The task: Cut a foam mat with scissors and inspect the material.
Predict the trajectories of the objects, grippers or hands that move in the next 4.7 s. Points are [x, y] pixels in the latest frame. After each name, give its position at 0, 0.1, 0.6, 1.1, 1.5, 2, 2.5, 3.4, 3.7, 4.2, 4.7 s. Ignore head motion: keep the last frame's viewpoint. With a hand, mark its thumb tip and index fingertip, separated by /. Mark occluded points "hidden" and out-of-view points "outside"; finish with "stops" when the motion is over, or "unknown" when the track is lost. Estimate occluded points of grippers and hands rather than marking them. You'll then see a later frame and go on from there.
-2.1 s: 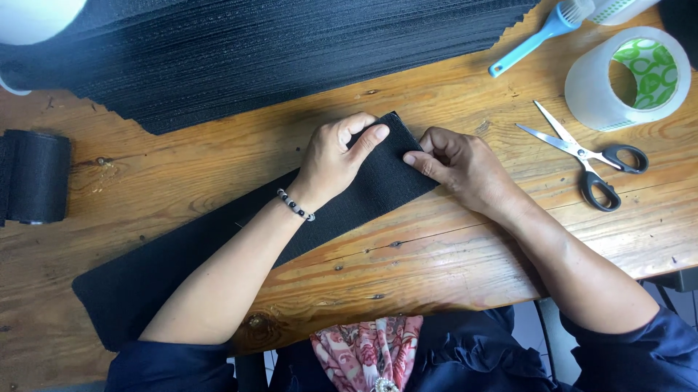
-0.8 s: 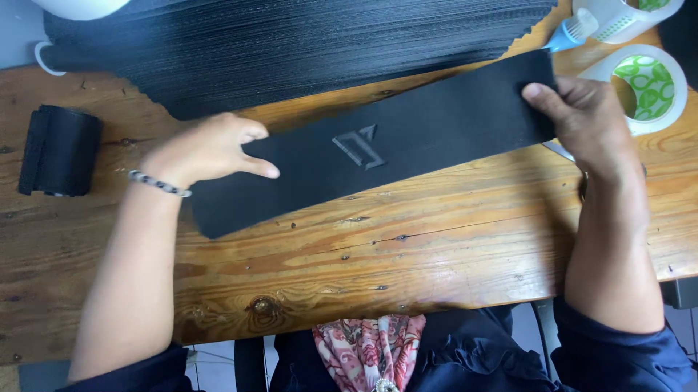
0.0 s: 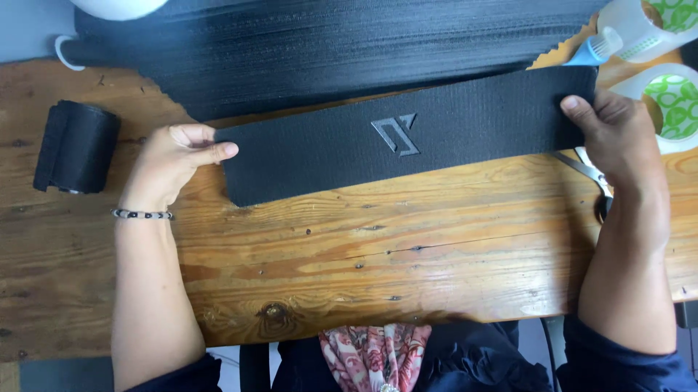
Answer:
black foam strip with embossed logo: [400, 136] [399, 134] [398, 130] [401, 129] [400, 128] [402, 128] [406, 120] [403, 134] stops
left hand: [236, 147]/[224, 151] [234, 145]/[217, 152] [233, 139]/[216, 141] [230, 139]/[220, 136] [230, 137]/[219, 133] [229, 138]/[219, 133] [235, 121]/[220, 109] [246, 181]/[250, 136] [240, 179]/[249, 133] [238, 174]/[245, 131] [240, 171]/[248, 145]
right hand: [567, 100]/[562, 112] [564, 100]/[560, 111] [561, 97]/[550, 100] [563, 97]/[557, 110] [562, 97]/[557, 108] [565, 96]/[559, 107] [570, 94]/[577, 119] [564, 100]/[567, 118] stops

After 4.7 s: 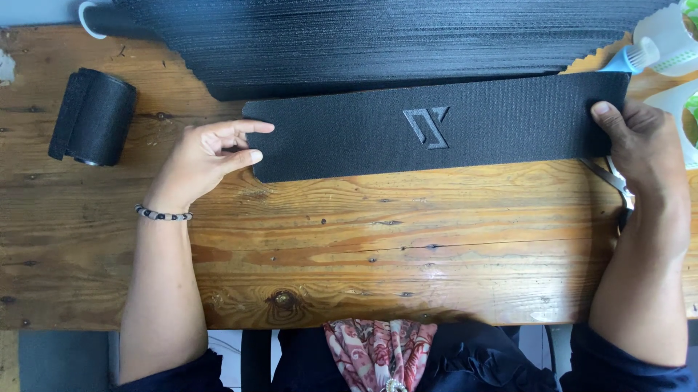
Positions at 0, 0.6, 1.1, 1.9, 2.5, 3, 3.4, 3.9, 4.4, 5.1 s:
black foam strip with embossed logo: [430, 127] [430, 128] [429, 129] [428, 131] [429, 131] [428, 132] [429, 132] [413, 138] [351, 194] [352, 192]
left hand: [261, 156]/[271, 130] [260, 155]/[271, 128] [258, 155]/[271, 127] [259, 155]/[269, 129] [260, 154]/[270, 130] [258, 153]/[270, 128] [258, 154]/[270, 127] [238, 166]/[251, 137] [182, 236]/[187, 203] [185, 239]/[187, 206]
right hand: [596, 107]/[597, 127] [595, 106]/[590, 121] [591, 110]/[596, 131] [591, 115]/[588, 128] [592, 114]/[588, 128] [590, 116]/[583, 117] [590, 116]/[583, 116] [580, 125]/[586, 138] [504, 164]/[499, 177] [509, 156]/[501, 170]

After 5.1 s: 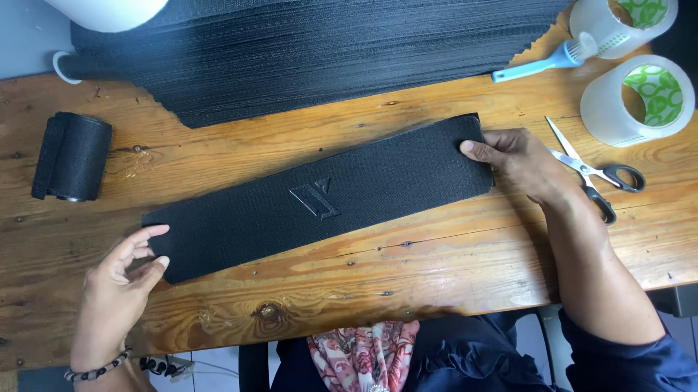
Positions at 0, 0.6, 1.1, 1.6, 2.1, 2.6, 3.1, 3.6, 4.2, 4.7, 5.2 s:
black foam strip with embossed logo: [321, 198] [320, 198] [318, 202] [318, 201] [318, 200] [315, 204] [303, 211] [289, 210] [290, 207] [288, 204] [288, 200]
left hand: [164, 261]/[164, 230] [164, 263]/[163, 230] [161, 265]/[159, 231] [160, 266]/[160, 231] [160, 265]/[159, 231] [157, 267]/[159, 234] [142, 272]/[148, 229] [387, 161]/[393, 125] [419, 132]/[417, 139] [427, 131]/[417, 139] [426, 128]/[406, 137]
right hand: [464, 147]/[459, 161] [463, 148]/[457, 159] [460, 148]/[460, 163] [460, 148]/[455, 161] [459, 148]/[453, 159] [453, 153]/[461, 172] [438, 163]/[479, 179] [435, 162]/[453, 176] [434, 159]/[452, 179] [433, 158]/[450, 179] [435, 177]/[454, 190]

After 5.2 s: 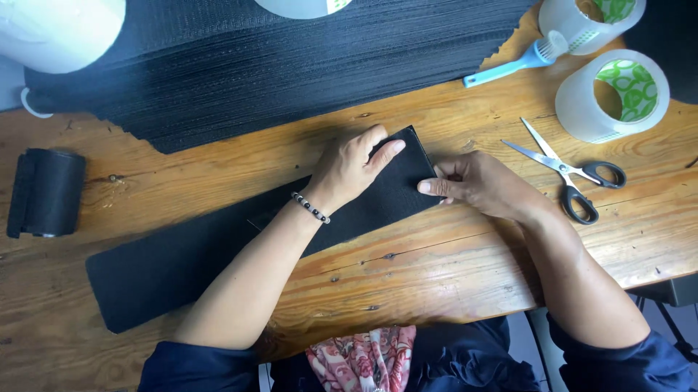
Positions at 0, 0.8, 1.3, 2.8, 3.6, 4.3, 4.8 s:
black foam strip with embossed logo: [268, 223] [265, 229] [258, 231] [251, 240] [248, 239] stops
left hand: [402, 143]/[383, 151] [388, 145]/[372, 154] [378, 145]/[364, 158] [376, 149]/[355, 178] [381, 163]/[352, 175] [375, 156]/[349, 168] [376, 159]/[354, 169]
right hand: [416, 189]/[436, 201] [422, 180]/[428, 197] [418, 194]/[424, 205] [396, 183]/[408, 194] [403, 206]/[414, 209] [418, 197]/[416, 202] [397, 198]/[403, 201]

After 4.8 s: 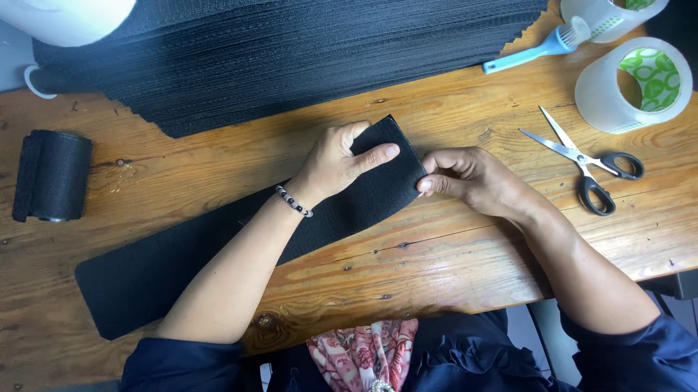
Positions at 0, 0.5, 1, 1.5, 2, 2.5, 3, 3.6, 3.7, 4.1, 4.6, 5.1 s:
black foam strip with embossed logo: [258, 226] [260, 228] [248, 224] stops
left hand: [395, 145]/[370, 155] [379, 132]/[380, 146] [381, 138]/[375, 143] [403, 170]/[376, 142] [404, 182]/[374, 136] [379, 137]/[373, 139] [379, 141]/[370, 135] [375, 135]/[368, 130] [377, 136]/[368, 130] [378, 142]/[370, 136] stops
right hand: [414, 186]/[420, 189] [414, 185]/[423, 192] [407, 189]/[417, 196] [409, 197]/[415, 198] [409, 195]/[418, 195] [409, 196]/[418, 199] [411, 195]/[415, 198] [411, 192]/[417, 198] [410, 193]/[421, 197] [404, 186]/[413, 194] [402, 181]/[409, 186] [401, 180]/[401, 178]

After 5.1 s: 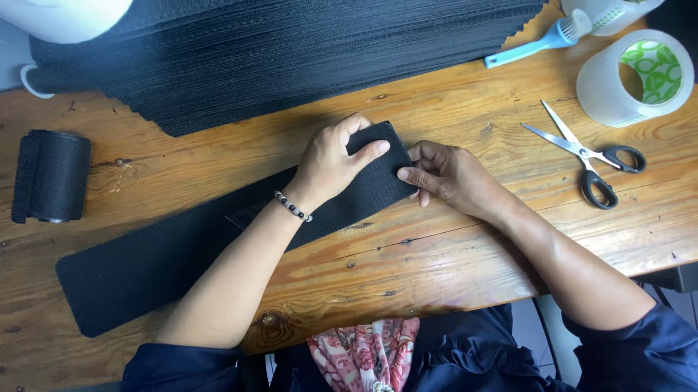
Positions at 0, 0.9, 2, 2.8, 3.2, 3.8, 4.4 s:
black foam strip with embossed logo: [245, 223] [246, 222] [248, 222] [246, 222] [246, 220] [236, 230] [229, 236]
left hand: [384, 140]/[374, 133] [383, 139]/[376, 133] [385, 122]/[386, 111] [385, 143]/[389, 123] [385, 143]/[389, 122] [370, 145]/[372, 121] [360, 146]/[364, 126]
right hand: [403, 177]/[403, 175] [402, 190]/[408, 191] [405, 185]/[419, 197] [407, 184]/[418, 198] [407, 188]/[415, 199] [410, 197]/[411, 202] [402, 183]/[410, 193]

